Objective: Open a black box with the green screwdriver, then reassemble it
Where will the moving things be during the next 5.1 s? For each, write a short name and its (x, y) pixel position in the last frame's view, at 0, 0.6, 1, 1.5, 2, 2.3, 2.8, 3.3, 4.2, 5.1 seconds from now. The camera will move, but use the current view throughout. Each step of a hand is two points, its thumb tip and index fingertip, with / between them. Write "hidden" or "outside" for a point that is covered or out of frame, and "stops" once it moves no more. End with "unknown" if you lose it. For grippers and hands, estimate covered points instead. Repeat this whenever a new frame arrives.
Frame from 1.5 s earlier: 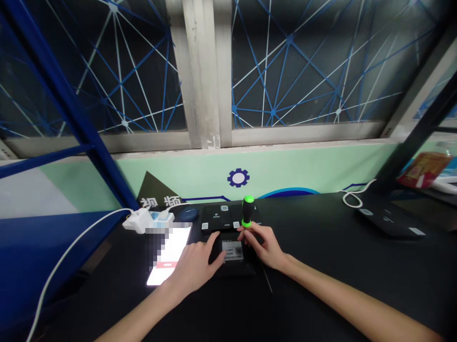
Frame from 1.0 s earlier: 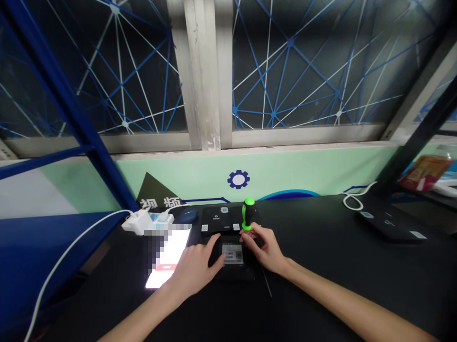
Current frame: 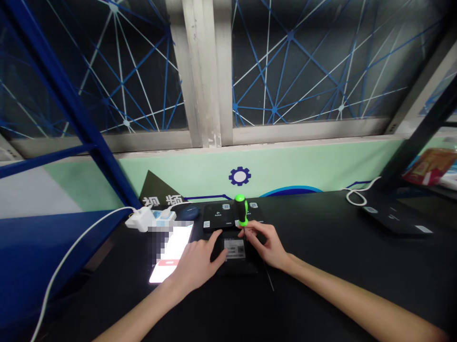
bright green and black screwdriver: (243, 215) (250, 212) (251, 214) (255, 215) (249, 213) (253, 213) (249, 214) (264, 204) (270, 222) (267, 220)
right hand: (246, 233)/(240, 231) (243, 230)/(249, 234) (246, 233)/(241, 233) (247, 230)/(244, 234) (244, 231)/(244, 232) (247, 231)/(243, 229) (244, 232)/(244, 233) (259, 215)/(255, 222) (276, 225)/(281, 233) (253, 244)/(255, 234)

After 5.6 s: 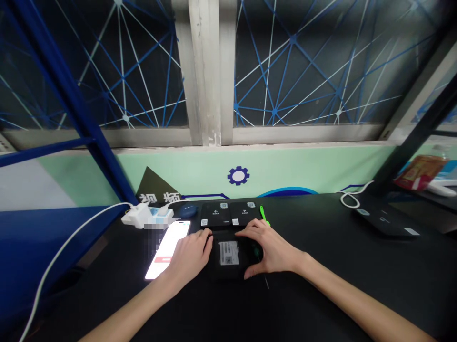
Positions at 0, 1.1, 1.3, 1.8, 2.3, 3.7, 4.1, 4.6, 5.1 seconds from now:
black set-top box: (230, 255) (229, 241) (231, 242) (225, 247) (227, 251) (248, 215) (247, 213) (244, 210) (244, 210)
black set-top box: (216, 214) (216, 214) (216, 214) (216, 214) (216, 214) (215, 218) (214, 219) (215, 228) (215, 231)
left hand: (211, 235)/(211, 235) (210, 227)/(218, 227) (212, 231)/(220, 236) (217, 239)/(216, 238) (212, 239)/(202, 250) (210, 238)/(214, 228) (216, 244)/(222, 226) (218, 241)/(222, 241) (217, 240)/(222, 230)
right hand: (247, 280)/(236, 235) (249, 242)/(242, 227) (250, 243)/(243, 232) (246, 257)/(237, 250) (246, 256)/(240, 245) (255, 231)/(260, 214) (253, 227)/(250, 209) (257, 219)/(247, 209) (256, 220)/(247, 210)

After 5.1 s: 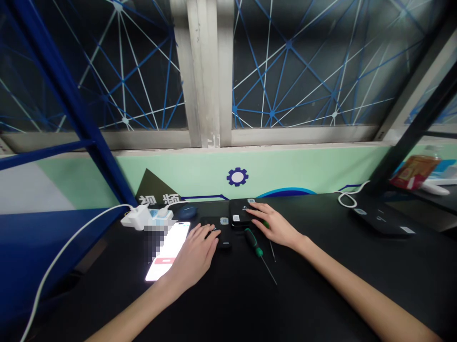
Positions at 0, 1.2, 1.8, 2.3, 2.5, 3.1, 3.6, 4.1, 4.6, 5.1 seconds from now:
black set-top box: (215, 233) (218, 240) (218, 240) (220, 246) (223, 250) (228, 251) (230, 248) (232, 239) (230, 254) (232, 253)
left hand: (217, 241)/(222, 232) (219, 244)/(214, 224) (219, 243)/(216, 223) (222, 249)/(219, 227) (224, 255)/(219, 227) (230, 261)/(221, 231) (220, 244)/(219, 230) (221, 238)/(228, 236) (226, 282)/(229, 233) (231, 279)/(223, 231)
right hand: (255, 220)/(246, 211) (254, 222)/(246, 210) (254, 223)/(246, 210) (254, 223)/(246, 210) (254, 223)/(246, 211) (243, 245)/(235, 230) (243, 250)/(237, 225) (248, 246)/(242, 236) (253, 259)/(244, 244) (258, 225)/(264, 234)

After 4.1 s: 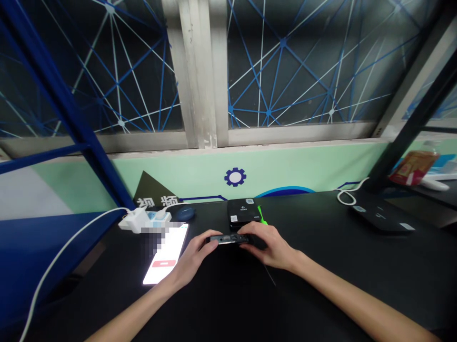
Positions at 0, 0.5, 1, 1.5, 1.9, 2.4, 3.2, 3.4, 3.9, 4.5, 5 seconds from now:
bright green and black screwdriver: (263, 219) (263, 219) (263, 219) (263, 219) (263, 219) (261, 224) (261, 208) (255, 200) (252, 212) (243, 213) (244, 211)
black set-top box: (229, 240) (228, 255) (230, 254) (230, 248) (230, 252) (232, 253) (234, 254) stops
left hand: (218, 239)/(225, 237) (224, 284)/(227, 234) (230, 280)/(221, 232) (228, 275)/(224, 225) (230, 275)/(223, 232) (234, 275)/(225, 234) (231, 262)/(225, 232) stops
right hand: (246, 247)/(239, 237) (251, 260)/(242, 245) (256, 225)/(263, 235) (255, 225)/(265, 236) (263, 228)/(272, 235) (264, 227)/(272, 234) (270, 213)/(279, 222) (266, 209)/(274, 220) (259, 218)/(256, 223) (248, 223)/(245, 227) (246, 224)/(241, 229)

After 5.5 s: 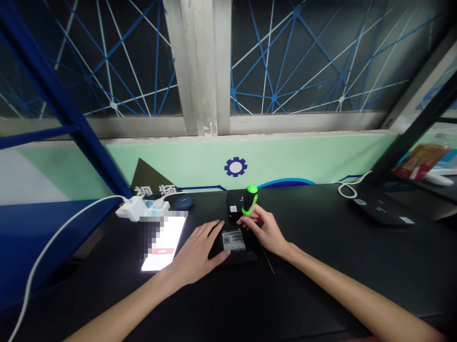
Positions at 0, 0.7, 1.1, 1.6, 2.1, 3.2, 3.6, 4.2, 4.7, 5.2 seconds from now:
bright green and black screwdriver: (248, 205) (248, 200) (248, 202) (251, 199) (249, 201) (248, 201) (250, 201) (247, 196) (245, 200) (245, 201)
right hand: (244, 218)/(247, 220) (246, 216)/(241, 218) (243, 219)/(242, 220) (244, 217)/(242, 219) (244, 218)/(242, 220) (245, 218)/(238, 221) (240, 221)/(247, 222) (242, 218)/(237, 217) (242, 219)/(242, 220) (242, 221)/(244, 220)

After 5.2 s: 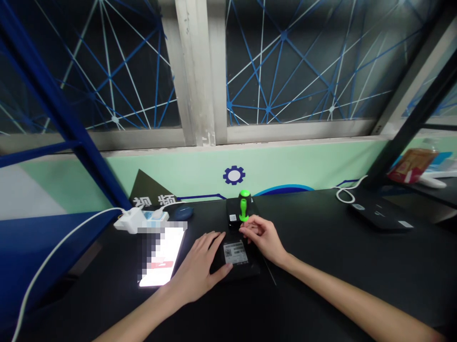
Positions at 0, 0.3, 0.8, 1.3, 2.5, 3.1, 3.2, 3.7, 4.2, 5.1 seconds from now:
bright green and black screwdriver: (244, 210) (246, 206) (275, 220) (281, 234) (266, 234) (267, 232) (268, 232) (272, 228) (274, 223) (275, 221)
black set-top box: (236, 256) (236, 256) (234, 255) (233, 255) (234, 255) (234, 255) (234, 255) (234, 256) (234, 265) (229, 264)
left hand: (229, 266)/(227, 235) (229, 266)/(228, 235) (227, 264)/(225, 232) (227, 263)/(225, 231) (229, 263)/(227, 231) (228, 262)/(227, 232) (229, 262)/(228, 233) (228, 261)/(224, 229) (220, 251)/(221, 238) (220, 254)/(219, 235)
right hand: (241, 230)/(244, 229) (245, 225)/(240, 225) (253, 220)/(254, 222) (260, 218)/(258, 231) (241, 234)/(249, 239) (244, 230)/(250, 238) (245, 229)/(251, 238) (248, 222)/(254, 232) (252, 216)/(255, 230) (253, 213)/(258, 228)

